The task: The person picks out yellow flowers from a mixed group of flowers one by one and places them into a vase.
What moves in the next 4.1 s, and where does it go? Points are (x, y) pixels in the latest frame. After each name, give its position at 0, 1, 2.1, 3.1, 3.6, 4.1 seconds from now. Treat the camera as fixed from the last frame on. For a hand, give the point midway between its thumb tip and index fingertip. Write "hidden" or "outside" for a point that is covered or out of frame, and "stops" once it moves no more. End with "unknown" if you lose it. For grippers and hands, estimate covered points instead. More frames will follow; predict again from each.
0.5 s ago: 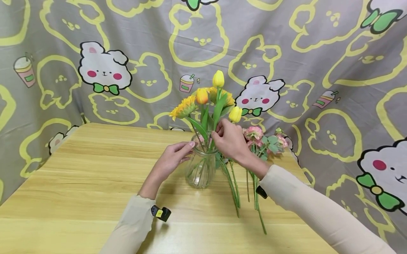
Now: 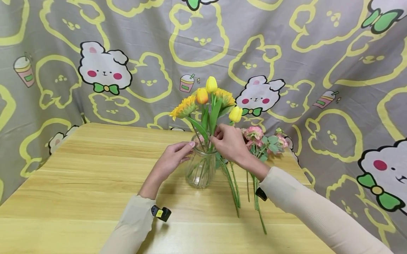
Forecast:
yellow tulip with green leaves: (212, 120) (203, 129) stops
right hand: (212, 138) (213, 142) (221, 144) (218, 145) (218, 152) unknown

